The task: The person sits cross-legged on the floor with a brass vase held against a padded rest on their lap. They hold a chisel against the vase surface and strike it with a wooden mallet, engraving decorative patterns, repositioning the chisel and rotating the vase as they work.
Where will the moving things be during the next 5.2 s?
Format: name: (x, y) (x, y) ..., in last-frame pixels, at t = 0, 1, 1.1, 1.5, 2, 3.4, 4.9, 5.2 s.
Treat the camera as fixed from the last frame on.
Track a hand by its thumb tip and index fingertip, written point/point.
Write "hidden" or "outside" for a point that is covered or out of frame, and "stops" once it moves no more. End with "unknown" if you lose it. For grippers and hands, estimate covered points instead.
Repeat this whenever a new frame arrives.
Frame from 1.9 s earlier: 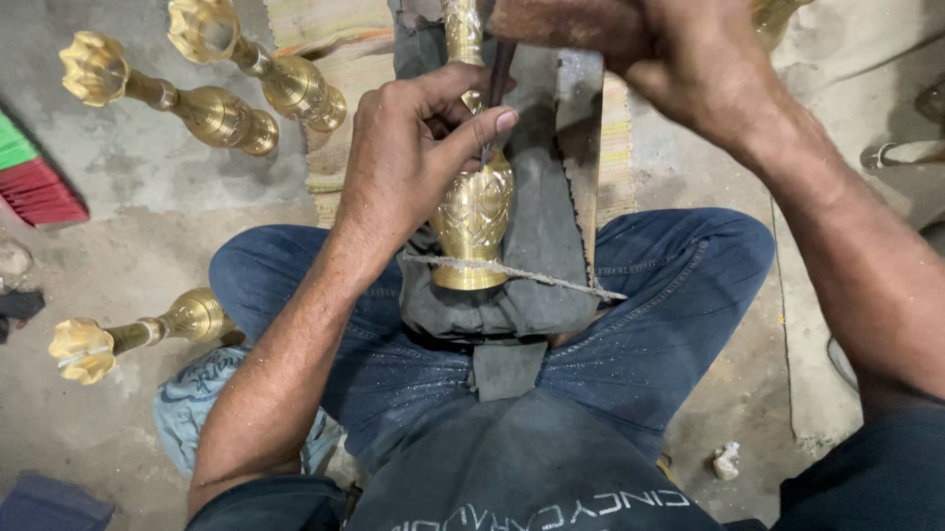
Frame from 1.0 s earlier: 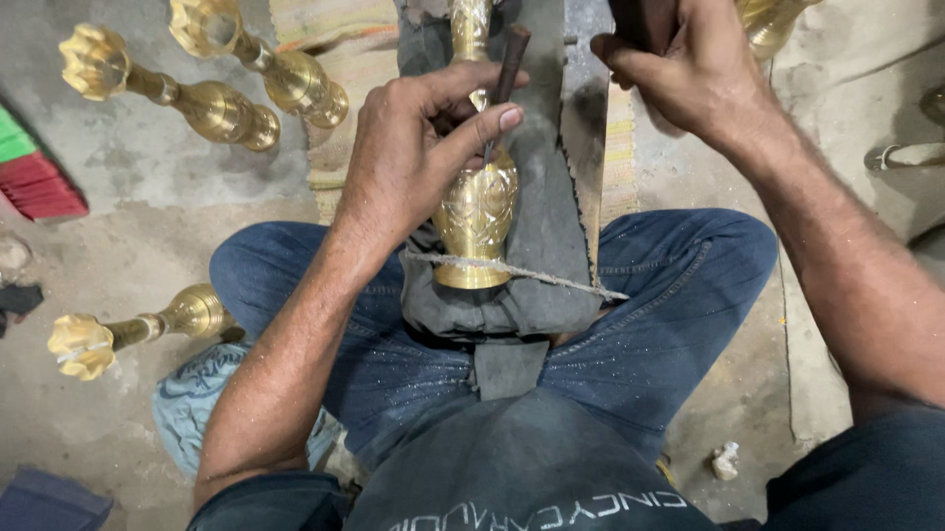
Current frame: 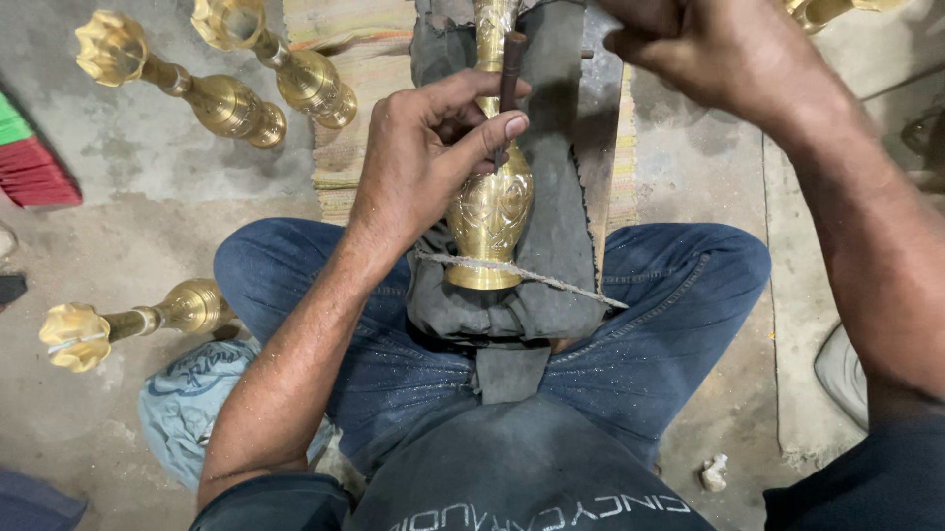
dark metal chisel: (506, 99) (512, 97) (511, 96) (514, 96) (514, 100) (522, 129) stops
wooden mallet: (644, 12) (665, 68) (595, 25) (602, 29) (660, 28) (699, 60) (673, 65) (620, 75)
left hand: (517, 129)/(518, 88) (520, 123)/(524, 84) (523, 122)/(525, 86) (522, 119)/(518, 84) (523, 126)/(529, 85) (523, 165)/(536, 119) (523, 156)/(526, 112) (523, 159)/(516, 116)
right hand: (618, 57)/(645, 14) (623, 40)/(638, 57) (616, 59)/(629, 32) (617, 70)/(635, 28) (623, 54)/(658, 60) (650, 86)/(688, 56) (666, 103)/(686, 58) (676, 108)/(680, 64)

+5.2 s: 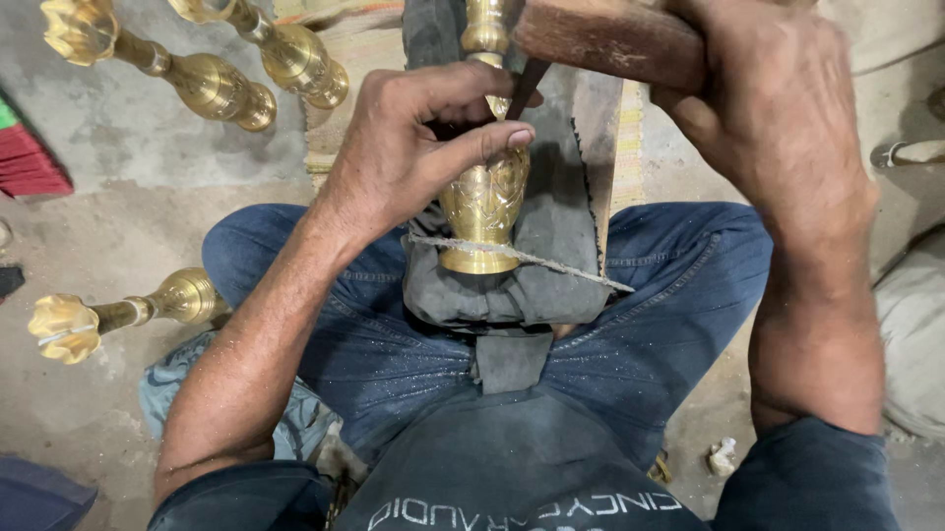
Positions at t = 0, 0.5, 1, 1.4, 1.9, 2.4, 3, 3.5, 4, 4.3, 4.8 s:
wooden mallet: (623, 41) (630, 33) (691, 22) (695, 24) (633, 22) (628, 29) (697, 23) (621, 27) (654, 19) (640, 16) (699, 17)
left hand: (520, 136)/(512, 89) (522, 131)/(521, 84) stops
right hand: (684, 75)/(689, 26) (673, 73)/(693, 26) (667, 64)/(706, 67) (659, 68)/(710, 50) (673, 64)/(686, 18) (673, 71)/(693, 18) (656, 47)/(712, 56) (651, 67)/(682, 33) (657, 47)/(673, 52) (662, 56)/(701, 62) (664, 59)/(708, 66)

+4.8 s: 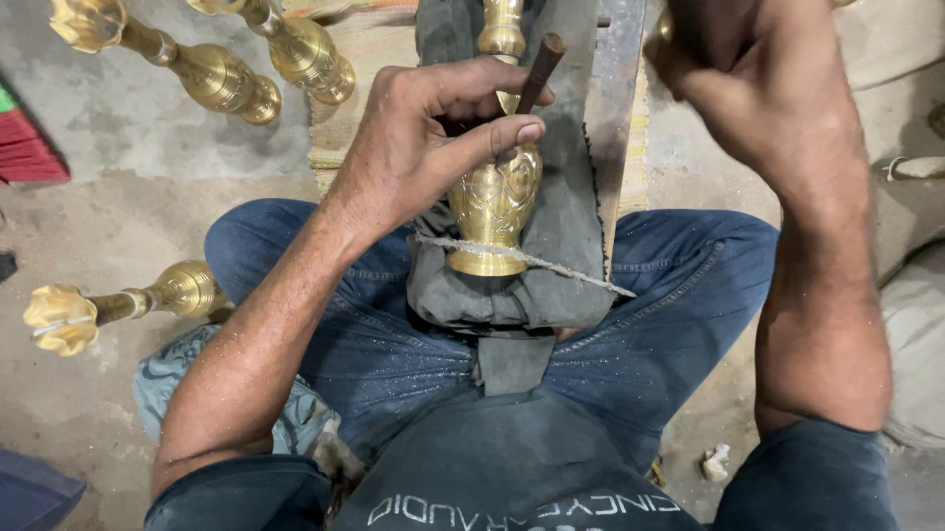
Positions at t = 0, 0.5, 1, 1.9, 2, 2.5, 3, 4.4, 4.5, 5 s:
wooden mallet: (712, 27) (693, 25) (640, 31) (709, 8) (723, 8) (722, 8) (641, 33) (639, 24) (720, 7) (694, 25)
left hand: (534, 128)/(538, 85) (531, 119)/(539, 83) (527, 132)/(520, 92) (527, 118)/(529, 75) (530, 120)/(535, 81) (536, 121)/(543, 82) (532, 126)/(529, 87) (533, 115)/(532, 73) (531, 117)/(537, 82) (528, 122)/(528, 76)
right hand: (675, 67)/(719, 76) (666, 85)/(672, 53) (678, 82)/(703, 31) (659, 54)/(725, 53) (672, 55)/(729, 54) (669, 59)/(721, 51) (681, 79)/(717, 36) (682, 43)/(720, 56) (688, 40)/(724, 52) (685, 80)/(688, 44)

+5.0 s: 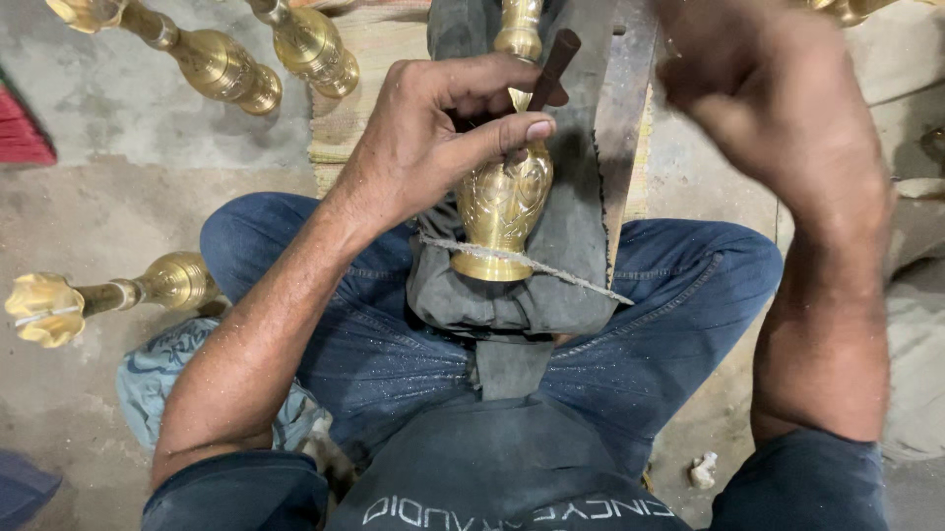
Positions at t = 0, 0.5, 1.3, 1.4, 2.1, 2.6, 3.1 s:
dark metal chisel: (542, 91) (538, 85) (525, 78) stops
wooden mallet: (706, 37) (654, 28) (715, 7) (661, 5) outside outside outside
left hand: (539, 126)/(539, 80) (536, 124)/(533, 84) (531, 113)/(536, 75) (536, 116)/(543, 79) (534, 109)/(541, 68) stops
right hand: (694, 92)/(700, 56) (695, 61)/(744, 67) (669, 41)/(710, 45) (682, 29)/(692, 20) (675, 38)/(728, 35) (674, 35)/outside (680, 26)/(731, 9)

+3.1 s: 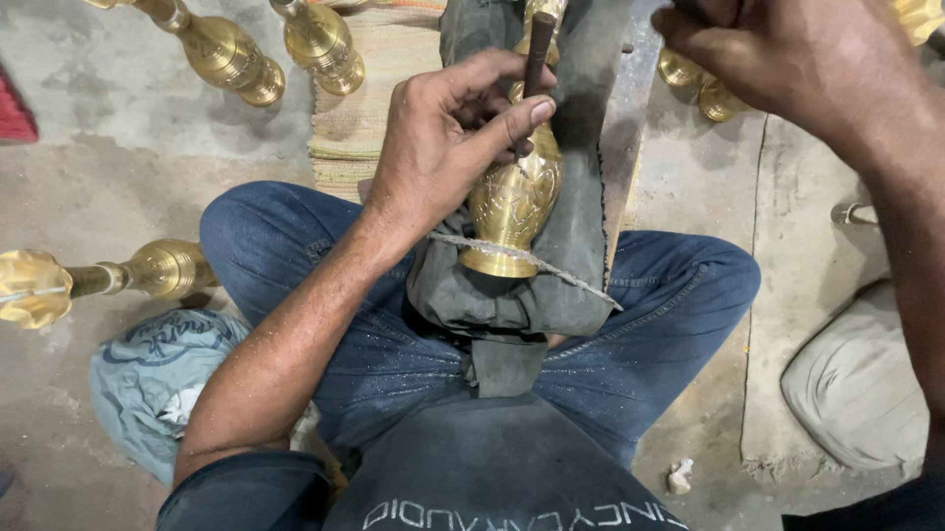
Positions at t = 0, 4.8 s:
dark metal chisel: (532, 83) (503, 94)
left hand: (543, 112)/(547, 77) (515, 122)/(512, 91)

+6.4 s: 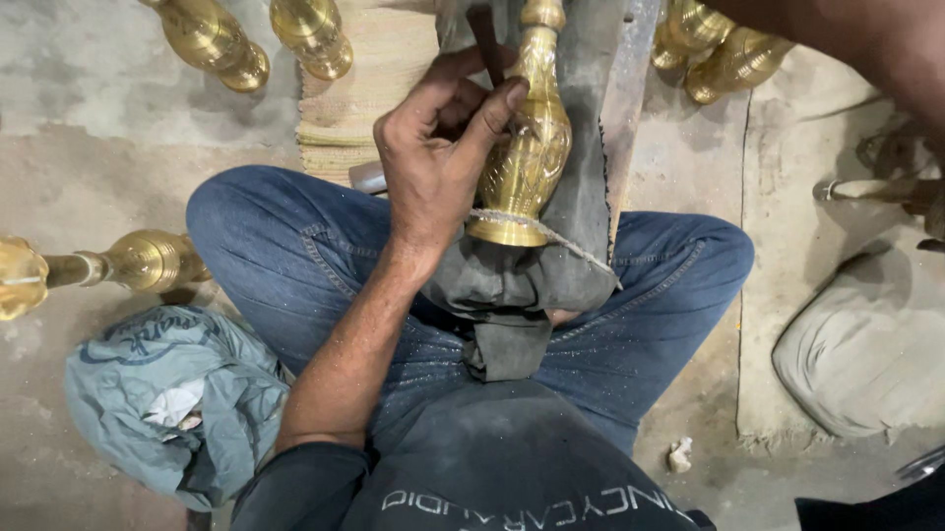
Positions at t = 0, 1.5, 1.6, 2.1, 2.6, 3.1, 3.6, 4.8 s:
dark metal chisel: (495, 66) (482, 80) (477, 72) (480, 83) (478, 88) (479, 92) (472, 87) (469, 92)
wooden mallet: hidden (465, 18) (464, 19) (457, 23) (453, 29) (450, 34) hidden hidden
left hand: (511, 90)/(496, 51) (498, 98)/(488, 59) (497, 100)/(488, 65) (496, 103)/(484, 70) (500, 111)/(487, 67) (498, 114)/(485, 79) (494, 114)/(482, 68) (491, 121)/(478, 77)
right hand: (657, 43)/(667, 27) (655, 89)/(678, 44) (655, 91)/(678, 46) (654, 102)/(679, 46) (656, 111)/(684, 48) (651, 119)/(683, 46) (648, 128)/(682, 49) (639, 152)/(681, 54)

